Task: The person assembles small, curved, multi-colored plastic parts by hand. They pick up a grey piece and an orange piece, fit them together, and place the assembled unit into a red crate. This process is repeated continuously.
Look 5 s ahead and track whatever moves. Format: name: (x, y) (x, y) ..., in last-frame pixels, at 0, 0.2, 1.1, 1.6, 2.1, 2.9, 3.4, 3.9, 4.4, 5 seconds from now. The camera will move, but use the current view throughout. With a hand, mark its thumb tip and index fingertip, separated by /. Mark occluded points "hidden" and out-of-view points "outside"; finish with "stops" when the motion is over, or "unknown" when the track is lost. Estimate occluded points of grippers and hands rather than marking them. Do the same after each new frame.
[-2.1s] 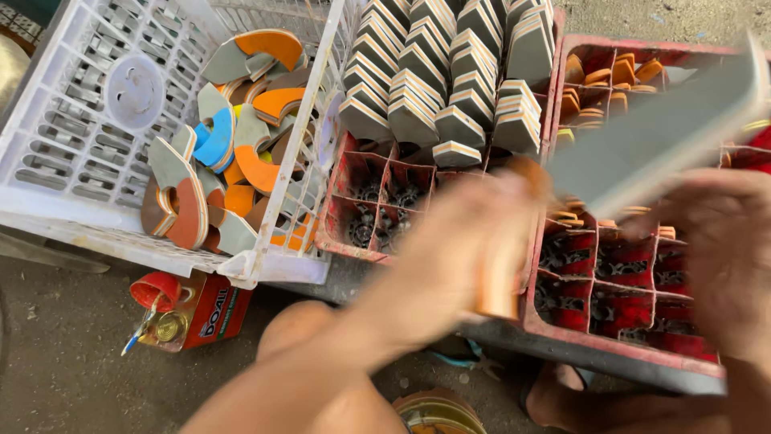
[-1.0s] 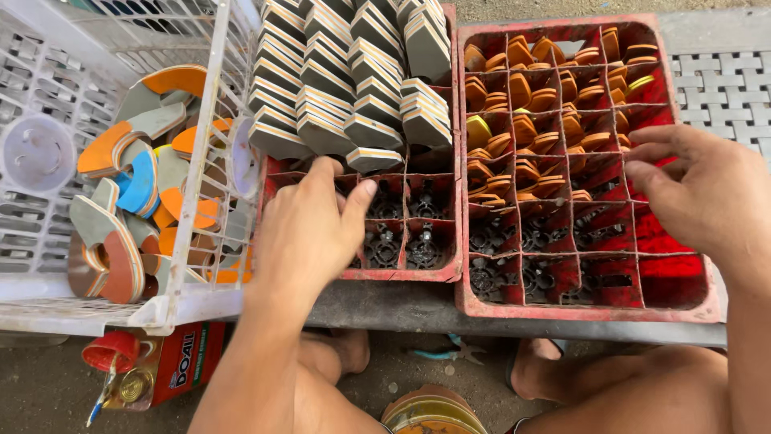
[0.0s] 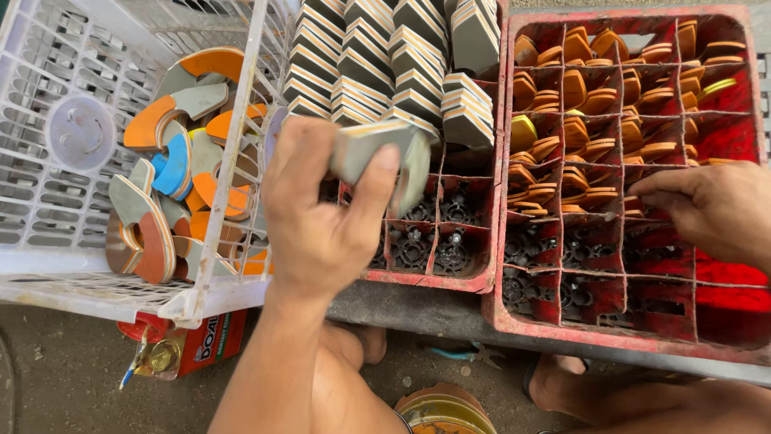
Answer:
grey layered knife-shaped piece: (383, 157) (360, 185) (469, 222) (468, 227) (496, 244) (498, 246) (496, 245) (494, 244) (538, 244) (530, 238)
curved orange handle piece: (634, 213) (634, 213) (577, 249) (547, 289) (515, 294) (510, 297) (507, 295) (501, 294) (551, 285) (541, 281)
left hand: (389, 149)/(365, 148) (334, 153)/(362, 150) (428, 178)/(493, 151) (407, 198)/(495, 168) (435, 211)/(529, 183) (443, 213)/(533, 183) (440, 208)/(526, 181) (445, 211)/(522, 183) (571, 313)/(587, 291) (567, 295)/(580, 274)
right hand: (655, 201)/(644, 196) (644, 200)/(636, 189) (569, 259)/(567, 214) (543, 279)/(537, 240) (512, 287)/(536, 245) (508, 285)/(531, 247) (504, 287)/(526, 246) (494, 290)/(513, 248) (564, 272)/(564, 231) (548, 368)/(559, 209)

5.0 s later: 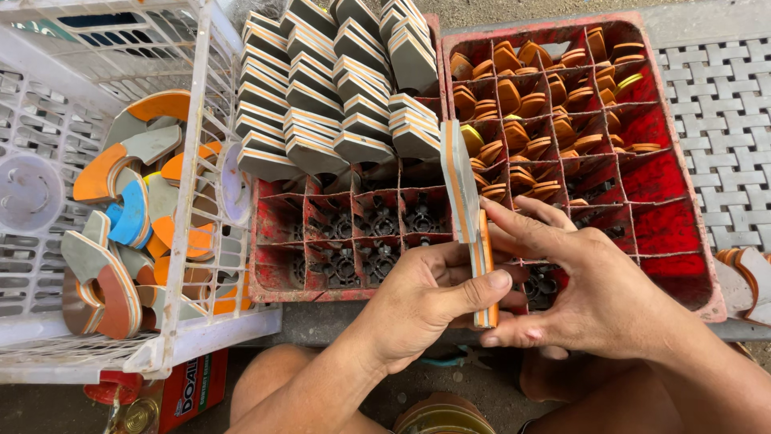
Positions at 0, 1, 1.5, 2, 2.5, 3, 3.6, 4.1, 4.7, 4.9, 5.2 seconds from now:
grey layered knife-shaped piece: (471, 229) (468, 220) (489, 256) (486, 264) (513, 206) (547, 210) (532, 198) (550, 191) (515, 256) (494, 229) (478, 218)
curved orange handle piece: (489, 268) (487, 266) (499, 303) (495, 303) (509, 266) (519, 268) (516, 250) (527, 256) (534, 306) (518, 273) (505, 269)
left hand: (500, 274)/(516, 254) (496, 275)/(512, 248) (508, 321)/(523, 293) (506, 318)/(518, 289) (495, 276)/(495, 270) (519, 339)/(506, 243) (529, 306)/(495, 232) (533, 306)/(473, 298) (521, 313)/(522, 308) (510, 281)/(518, 267) (500, 267)/(516, 256)
right hand: (497, 344)/(486, 199) (488, 347)/(484, 189) (510, 292)/(487, 230) (496, 286)/(475, 246) (536, 218)/(529, 215) (560, 237)/(575, 227) (540, 234)/(540, 198) (555, 220)/(539, 192) (543, 273)/(510, 236) (533, 314)/(523, 194) (495, 339)/(504, 198)

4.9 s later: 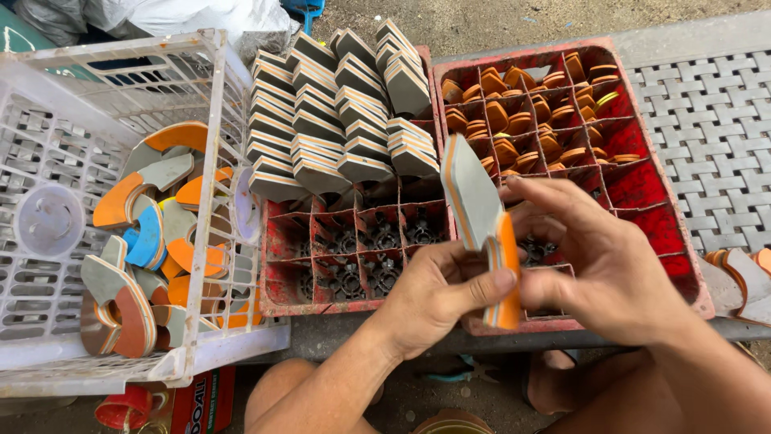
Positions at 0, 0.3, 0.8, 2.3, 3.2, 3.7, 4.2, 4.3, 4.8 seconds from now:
grey layered knife-shaped piece: (485, 231) (470, 222) (462, 223) outside (653, 200) (606, 212) (580, 216) (588, 211) (622, 188)
curved orange handle piece: (510, 271) (497, 267) (489, 267) hidden hidden hidden hidden hidden hidden
curved orange handle piece: (568, 207) (568, 207) hidden hidden (624, 209) (554, 221) (530, 232) (525, 234) (547, 230)
left hand: (502, 277)/(511, 267) (491, 265)/(508, 257) (486, 263)/(501, 256) (574, 204)/(561, 193) (632, 159)/(589, 170) (552, 229)/(553, 202) (540, 256)/(542, 222) (536, 255)/(528, 216) (529, 264)/(561, 198)
right hand: (522, 306)/(509, 197) (491, 332)/(492, 202) (490, 326)/(486, 210) (738, 173)/(743, 157) (658, 204)/(654, 175) (572, 231)/(573, 197) (552, 243)/(542, 205) (561, 240)/(547, 201) (608, 211)/(570, 181)

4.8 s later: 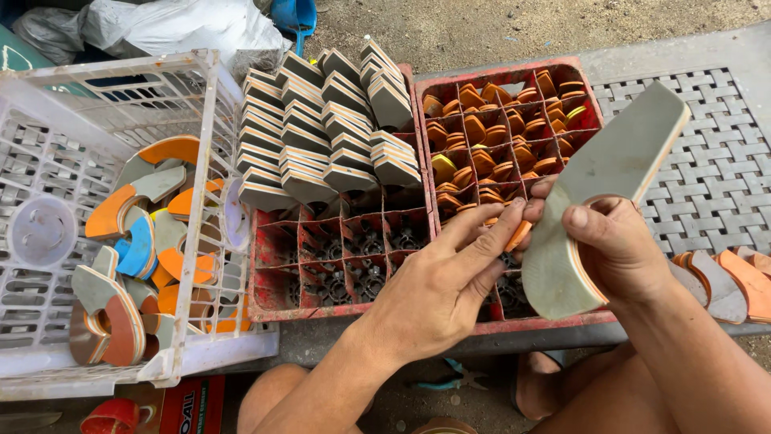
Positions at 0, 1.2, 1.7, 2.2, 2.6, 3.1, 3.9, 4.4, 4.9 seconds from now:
grey layered knife-shaped piece: (584, 193) (548, 219) (552, 217) (537, 216) (536, 215) (546, 221) (565, 218) (559, 228) (518, 198)
curved orange handle piece: hidden hidden hidden hidden hidden hidden hidden (532, 285) (515, 257)
curved orange handle piece: (513, 231) (502, 253) (503, 253) (498, 251) (499, 250) (504, 247) (514, 262) (516, 272) (497, 243)
left hand: (496, 262)/(521, 201) (523, 277)/(500, 231) (521, 278)/(496, 240) (514, 272)/(499, 244) (517, 274)/(497, 242) (517, 279)/(497, 244) (503, 273)/(508, 264) (498, 321)/(518, 274) (515, 289)/(497, 225)
right hand: (571, 214)/(540, 188) (516, 250)/(525, 228) (516, 251)/(527, 229) (509, 245)/(515, 225) (503, 244)/(512, 223) (508, 242)/(520, 226) (528, 245)/(530, 201) (561, 271)/(518, 250) (534, 223)/(540, 218)

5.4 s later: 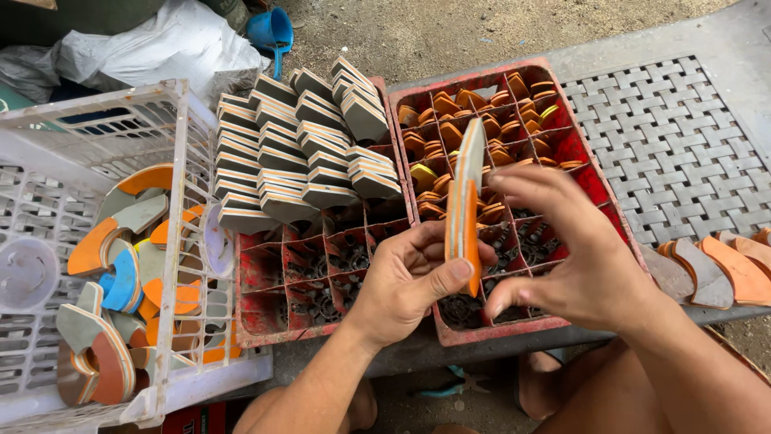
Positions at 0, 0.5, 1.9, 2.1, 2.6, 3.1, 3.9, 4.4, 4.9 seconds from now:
grey layered knife-shaped piece: (466, 199) (468, 220) (483, 206) (485, 215) (531, 226) (526, 220) (520, 195) (493, 260) (503, 283)
curved orange handle piece: (475, 241) (478, 255) (475, 250) (489, 245) hidden hidden hidden (495, 305) (503, 332)
curved orange handle piece: (452, 229) (455, 244) (454, 241) (460, 245) (477, 254) (477, 254) (483, 251) (473, 310) (487, 323)
left hand: (467, 266)/(476, 232) (466, 273)/(485, 246) (484, 279)/(447, 224) (474, 269)/(464, 252) (494, 290)/(493, 255) (504, 284)/(500, 257) (467, 254)/(487, 261) (470, 256)/(502, 295) (490, 279)/(514, 306)
right hand: (490, 297)/(497, 189) (480, 318)/(471, 246) (492, 232)/(491, 204) (498, 235)/(492, 206) (517, 247)/(491, 202) (490, 245)/(490, 213) (501, 220)/(484, 203) (559, 233)/(480, 249) (547, 236)/(500, 279)

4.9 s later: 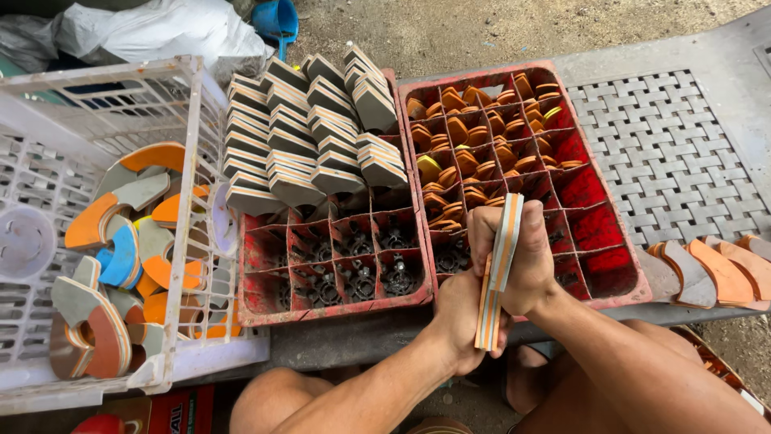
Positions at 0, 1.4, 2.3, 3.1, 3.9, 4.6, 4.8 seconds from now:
grey layered knife-shaped piece: (499, 268) (66, 224) (130, 247) stops
curved orange handle piece: (483, 304) (22, 256) (93, 255) stops
grey layered knife-shaped piece: (383, 172) (383, 172) (383, 172) (423, 191) (415, 207) (419, 205) (423, 205)
curved orange handle piece: hidden hidden hidden hidden hidden (487, 176) (536, 193)
left hand: (485, 267)/(507, 292) (69, 270)/(35, 250) (356, 174)/(317, 186) (430, 169)/(382, 201) (424, 234)/(422, 214) (423, 229)/(427, 218) (426, 228)/(436, 221)
right hand: (545, 215)/(496, 262) (514, 220)/(525, 213) (533, 199)/(551, 205) (486, 235)/(490, 186) (504, 194)/(500, 184) (513, 152)/(504, 149) (533, 154)/(512, 147)

